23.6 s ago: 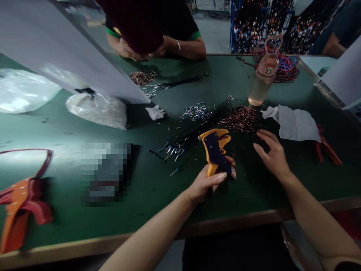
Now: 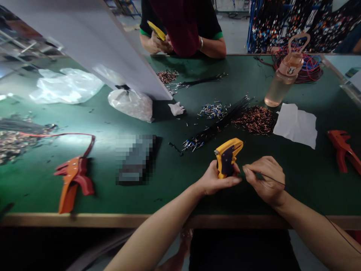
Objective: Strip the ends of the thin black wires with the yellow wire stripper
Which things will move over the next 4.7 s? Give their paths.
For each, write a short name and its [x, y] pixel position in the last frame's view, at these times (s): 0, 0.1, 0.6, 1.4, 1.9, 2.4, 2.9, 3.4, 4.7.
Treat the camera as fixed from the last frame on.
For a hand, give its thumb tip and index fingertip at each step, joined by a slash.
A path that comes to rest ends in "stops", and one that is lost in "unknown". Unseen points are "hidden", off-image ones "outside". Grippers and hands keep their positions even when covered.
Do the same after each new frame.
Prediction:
yellow and navy wire stripper: [227, 158] [228, 158] [229, 156] [216, 148] [210, 139] [231, 147] [235, 152] [233, 155] [238, 158]
thin black wire: [264, 175] [264, 175] [264, 173] [251, 173] [253, 169] [274, 163] [269, 169] [270, 170] [268, 149]
left hand: [242, 183]/[237, 174] [242, 181]/[236, 175] [240, 184]/[242, 169] [225, 173]/[238, 146] [221, 154]/[228, 145] [240, 178]/[243, 158] [244, 177]/[242, 167] [246, 174]/[232, 179] [239, 188]/[247, 178]
right hand: [244, 167]/[242, 174] [244, 167]/[242, 174] [247, 167]/[243, 173] [230, 185]/[229, 188] [234, 177]/[232, 180] [257, 153]/[255, 157] [251, 157]/[249, 162] [252, 160]/[250, 165] [262, 145]/[259, 157]

